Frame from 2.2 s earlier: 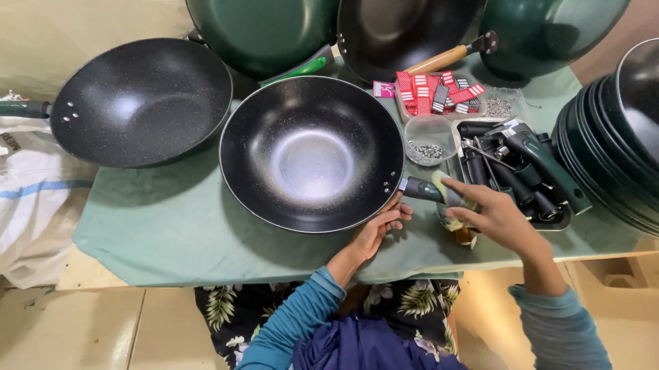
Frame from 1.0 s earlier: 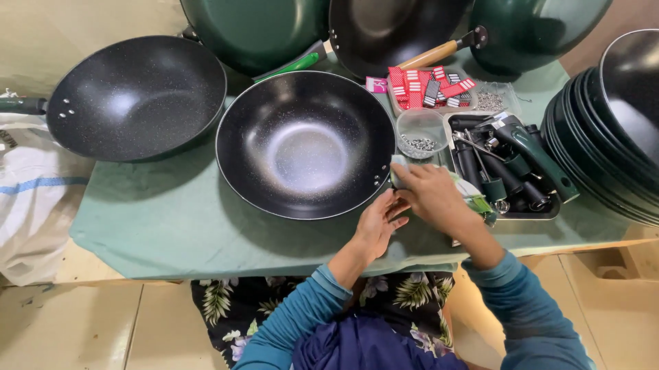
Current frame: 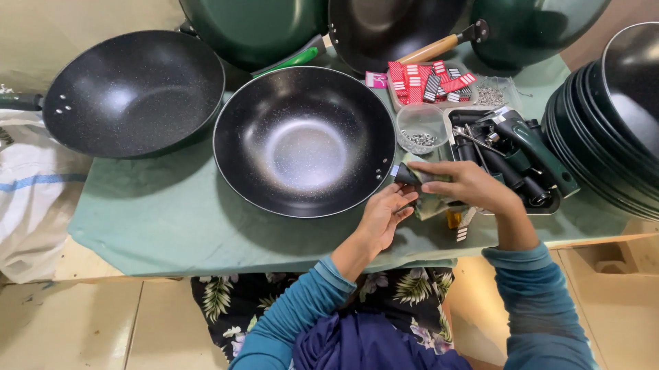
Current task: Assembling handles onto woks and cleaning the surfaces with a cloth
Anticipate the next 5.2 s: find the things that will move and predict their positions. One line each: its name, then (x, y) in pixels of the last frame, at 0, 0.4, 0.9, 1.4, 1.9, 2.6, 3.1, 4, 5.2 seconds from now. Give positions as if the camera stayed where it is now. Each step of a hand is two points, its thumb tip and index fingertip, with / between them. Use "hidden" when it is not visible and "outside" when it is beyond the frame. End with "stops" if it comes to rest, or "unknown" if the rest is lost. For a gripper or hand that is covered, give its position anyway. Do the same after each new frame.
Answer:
green wok with black interior and dark green handle: (305, 142) (304, 144) (309, 139) (311, 137) (306, 137) (318, 146) (331, 153) stops
green patterned cloth: (427, 189) (427, 188) (427, 195) (464, 189) (314, 183) (306, 198) (370, 169) (379, 144) (290, 147)
left hand: (406, 200)/(405, 182) (407, 204)/(407, 184) (403, 198)/(407, 195) (389, 208)/(395, 211) (329, 227)/(334, 231) (205, 214)/(209, 210) (179, 162)/(189, 166) (194, 159)/(199, 142) (196, 160)/(199, 142)
right hand: (421, 190)/(409, 165) (416, 187)/(406, 161) (426, 213)/(413, 195) (482, 198)/(471, 158) (322, 190)/(308, 168) (293, 226)/(283, 211) (358, 198)/(349, 189) (383, 183)/(363, 168) (283, 187)/(270, 157)

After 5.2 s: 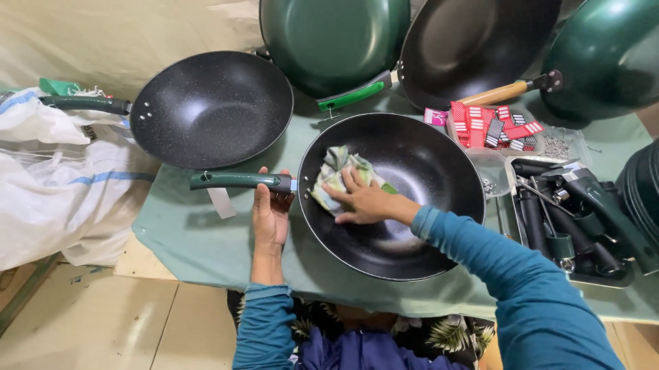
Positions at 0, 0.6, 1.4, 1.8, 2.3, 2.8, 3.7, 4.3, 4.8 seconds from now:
green patterned cloth: (345, 181) (358, 181) (338, 204) (303, 197) (397, 151) (367, 157) (339, 207) (392, 181) (436, 227)
right hand: (333, 220)/(324, 188) (355, 214)/(339, 192) (325, 235)/(316, 204) (296, 236)/(281, 204) (373, 182)/(371, 155) (353, 191)/(346, 165) (322, 237)/(315, 215) (375, 219)/(370, 195) (423, 264)/(419, 250)

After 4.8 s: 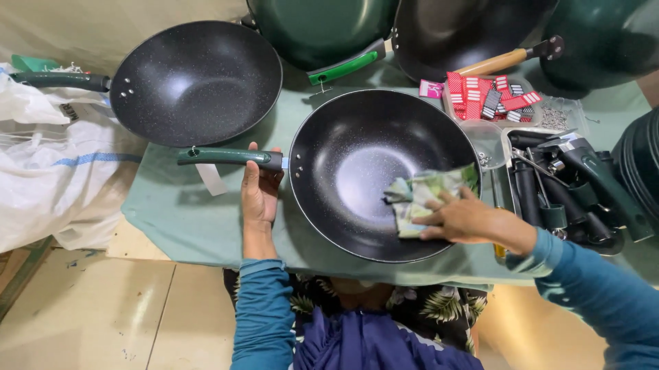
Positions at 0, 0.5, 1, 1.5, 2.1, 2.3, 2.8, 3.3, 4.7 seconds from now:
green patterned cloth: (430, 199) (359, 107) (335, 194) (373, 179) (366, 183) (347, 210) (295, 153) (345, 219) (395, 172)
left hand: (249, 162)/(253, 144) (250, 161)/(254, 143) (250, 160)/(254, 143) (260, 184)/(263, 177) (404, 191)/(401, 164) (384, 231)/(383, 203) (323, 179)/(321, 153) (375, 240)/(376, 220) (423, 187)/(434, 159)
right hand: (418, 236)/(414, 224) (372, 141)/(352, 124) (352, 233)/(330, 220) (429, 193)/(418, 164) (430, 228)/(426, 216) (430, 227)/(425, 219) (427, 227)/(420, 223) (426, 221)/(418, 214) (494, 227)/(478, 199)

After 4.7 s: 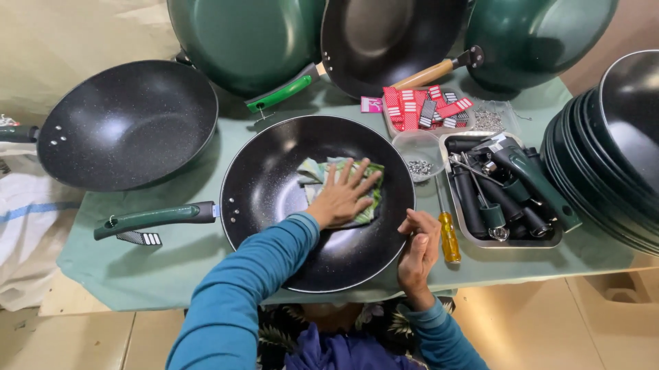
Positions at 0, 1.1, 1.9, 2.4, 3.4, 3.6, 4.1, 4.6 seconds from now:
green patterned cloth: (343, 190) (298, 212) (284, 231) (244, 165) (334, 222) (324, 219) (296, 175) (351, 160)
left hand: (373, 201)/(379, 173) (337, 212)/(332, 187) (317, 243)/(315, 216) (276, 182)/(278, 158) (373, 232)/(370, 207) (362, 231)/(361, 204) (334, 207)/(313, 180) (371, 203)/(371, 173)
right hand: (427, 236)/(412, 209) (410, 234)/(392, 214) (404, 233)/(386, 218) (397, 235)/(381, 222) (399, 239)/(380, 225) stops

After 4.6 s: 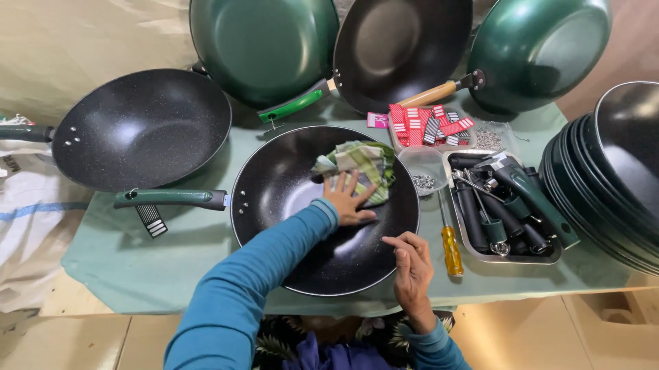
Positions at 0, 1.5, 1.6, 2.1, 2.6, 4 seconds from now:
green patterned cloth: (358, 172) (293, 238) (304, 243) (303, 229) (295, 187) (362, 132)
left hand: (377, 214)/(377, 184) (309, 272)/(295, 269) (319, 269)/(305, 273) (183, 225)/(193, 222) (213, 209)/(224, 200) (215, 205)/(219, 195)
right hand: (405, 251)/(387, 237) (388, 233)/(378, 229) (370, 229)/(363, 224) (304, 268)/(287, 244) (284, 229)/(268, 189) (356, 137)/(360, 128)

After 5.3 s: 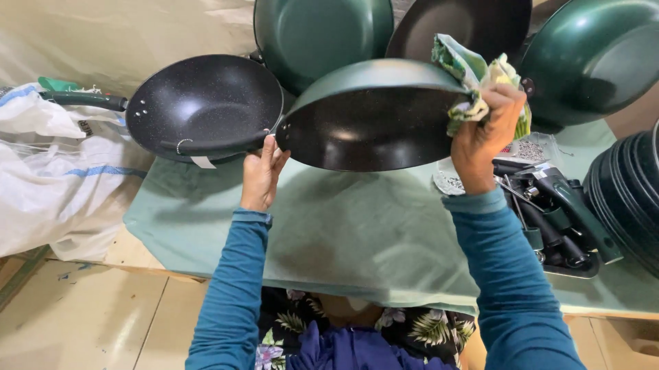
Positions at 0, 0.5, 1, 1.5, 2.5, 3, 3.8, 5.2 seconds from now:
green wok with black interior and dark green handle: (379, 115) (364, 189) (362, 203) stops
green patterned cloth: (481, 86) (469, 200) (448, 231) (443, 244) (401, 225) (380, 203) (348, 190) (275, 180)
left hand: (271, 136)/(275, 134) (265, 183)/(267, 177) (280, 199)/(284, 199) (277, 198)/(278, 202) (329, 214)/(336, 192) (363, 198)/(357, 184) (357, 185)/(358, 179) (277, 194)/(267, 191)
right hand: (476, 93)/(476, 96) (446, 231)/(449, 233) (432, 251)/(422, 248) (426, 262)/(415, 260) (441, 201)/(428, 178) (421, 180)/(406, 165) (366, 152)/(361, 129) (384, 161)/(381, 152)

